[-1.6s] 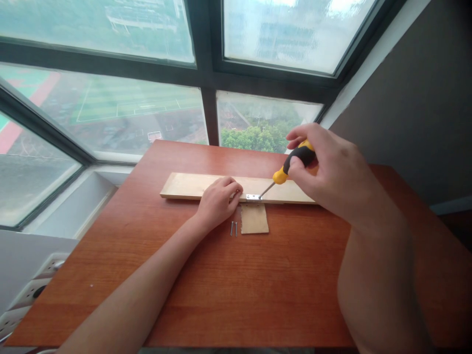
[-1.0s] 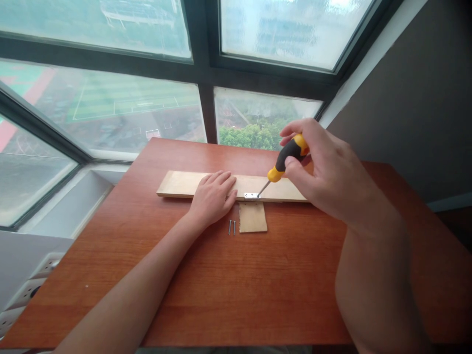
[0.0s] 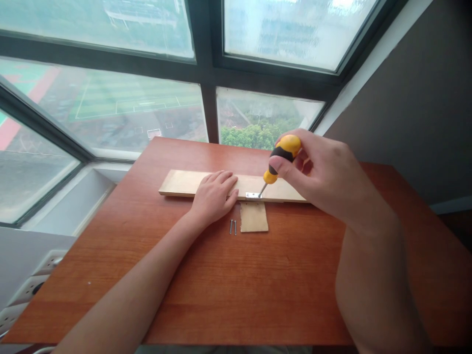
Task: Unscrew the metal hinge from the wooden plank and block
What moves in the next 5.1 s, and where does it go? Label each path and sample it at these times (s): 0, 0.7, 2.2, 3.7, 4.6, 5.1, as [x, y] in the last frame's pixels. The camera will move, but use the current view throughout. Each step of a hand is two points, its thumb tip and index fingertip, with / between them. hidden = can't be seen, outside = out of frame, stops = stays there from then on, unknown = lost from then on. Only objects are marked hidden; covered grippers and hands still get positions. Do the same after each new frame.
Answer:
yellow and black screwdriver: [278, 164] [290, 161] [290, 155] [291, 155] [282, 149] [275, 145]
right hand: [279, 162]/[280, 156] [295, 149]/[288, 134] [288, 147]/[289, 130] [286, 145]/[285, 125] [276, 133]/[279, 128] [281, 133]/[272, 120]

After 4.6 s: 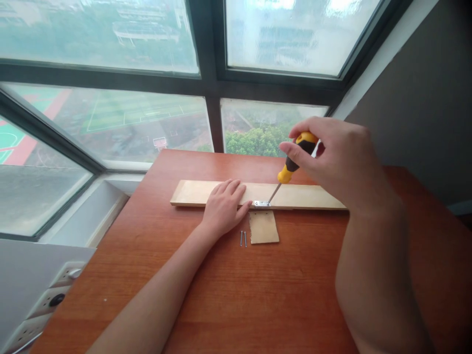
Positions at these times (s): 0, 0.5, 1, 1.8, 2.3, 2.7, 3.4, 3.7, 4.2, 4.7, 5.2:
yellow and black screwdriver: [292, 162] [285, 159] [292, 160] [293, 161] [294, 165] [295, 166] [295, 166] [291, 165] [292, 165] [290, 166] [301, 159]
right hand: [286, 147]/[288, 141] [291, 147]/[281, 135] [294, 144]/[291, 134] [287, 153]/[288, 139] [289, 152]/[292, 144] [288, 156]/[292, 148] [299, 162]/[286, 146] [289, 156]/[288, 144] [296, 157]/[289, 145] [298, 158]/[285, 143] [312, 154]/[298, 134]

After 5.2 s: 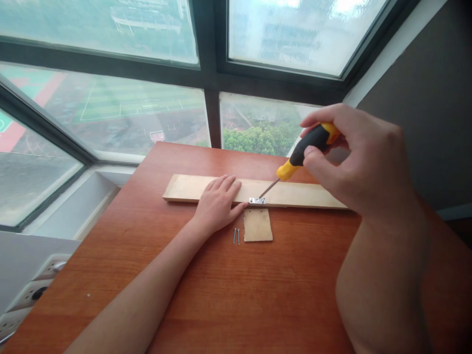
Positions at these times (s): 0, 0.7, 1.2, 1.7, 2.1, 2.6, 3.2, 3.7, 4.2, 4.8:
yellow and black screwdriver: [299, 156] [281, 162] [282, 163] [281, 163] [276, 167] [275, 164] stops
right hand: [311, 151]/[298, 130] [288, 157]/[279, 140] [290, 157]/[281, 141] [286, 155]/[279, 142] [266, 164]/[276, 149] [277, 158]/[269, 136] [282, 160]/[261, 142] [282, 163]/[264, 143] [276, 164]/[264, 150] [268, 158]/[266, 145]

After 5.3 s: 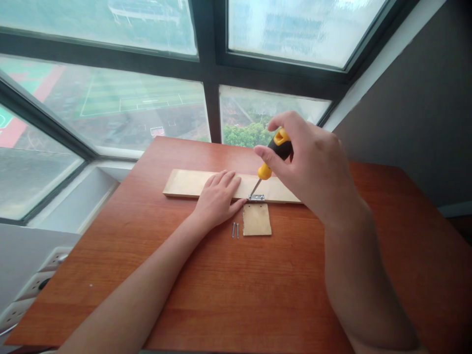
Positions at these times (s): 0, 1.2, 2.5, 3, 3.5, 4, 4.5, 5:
yellow and black screwdriver: [271, 159] [265, 160] [267, 159] [288, 159] [290, 160] [291, 165] [287, 163] [288, 162]
right hand: [265, 150]/[269, 134] [272, 157]/[255, 135] [267, 148]/[262, 129] [293, 148]/[287, 134] [292, 144]/[290, 136] [293, 156]/[287, 142] [294, 155]/[281, 144] [295, 152]/[286, 142]

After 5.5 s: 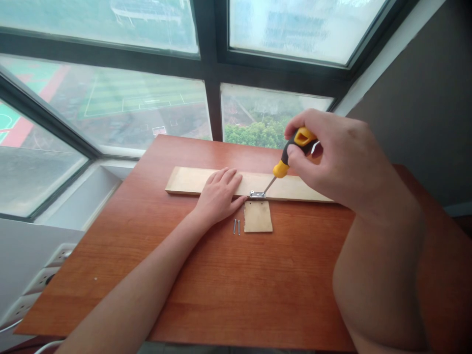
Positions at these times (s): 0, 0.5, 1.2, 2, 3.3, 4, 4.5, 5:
yellow and black screwdriver: [288, 158] [288, 158] [290, 158] [288, 156] [290, 151] [295, 154] [295, 149] [294, 149]
right hand: [293, 148]/[285, 139] [292, 155]/[285, 138] [292, 150]/[286, 138] [289, 146]/[284, 134] [295, 142]/[282, 127] [290, 129]/[284, 131] [293, 130]/[291, 126] [296, 141]/[289, 120]

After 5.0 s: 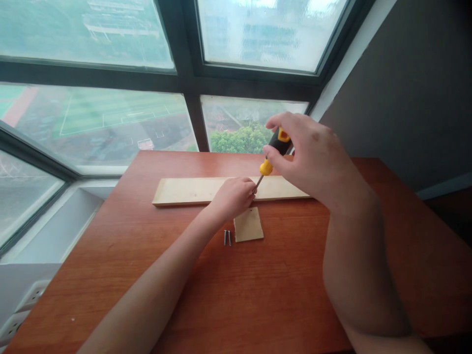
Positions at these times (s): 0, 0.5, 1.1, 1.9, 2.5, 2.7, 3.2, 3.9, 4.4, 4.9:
yellow and black screwdriver: [272, 157] [271, 158] [288, 143] [281, 153] [280, 153] [276, 153] [261, 160] [259, 161] [258, 163] [252, 167]
silver screw: [254, 193] [253, 192] [246, 205] [234, 226] [234, 234] stops
left hand: [252, 195]/[255, 198] [253, 195]/[250, 198] [245, 192]/[237, 196] [230, 230]/[224, 234] [232, 194]/[231, 197] [233, 195]/[234, 195] [237, 197]/[238, 198] stops
right hand: [273, 149]/[264, 130] [278, 154]/[260, 135] [293, 140]/[287, 117] [283, 148]/[276, 130] [285, 147]/[275, 130] [281, 148]/[272, 128] [263, 155]/[254, 139] [260, 158]/[253, 139] [255, 161]/[252, 145] [242, 169]/[252, 156]

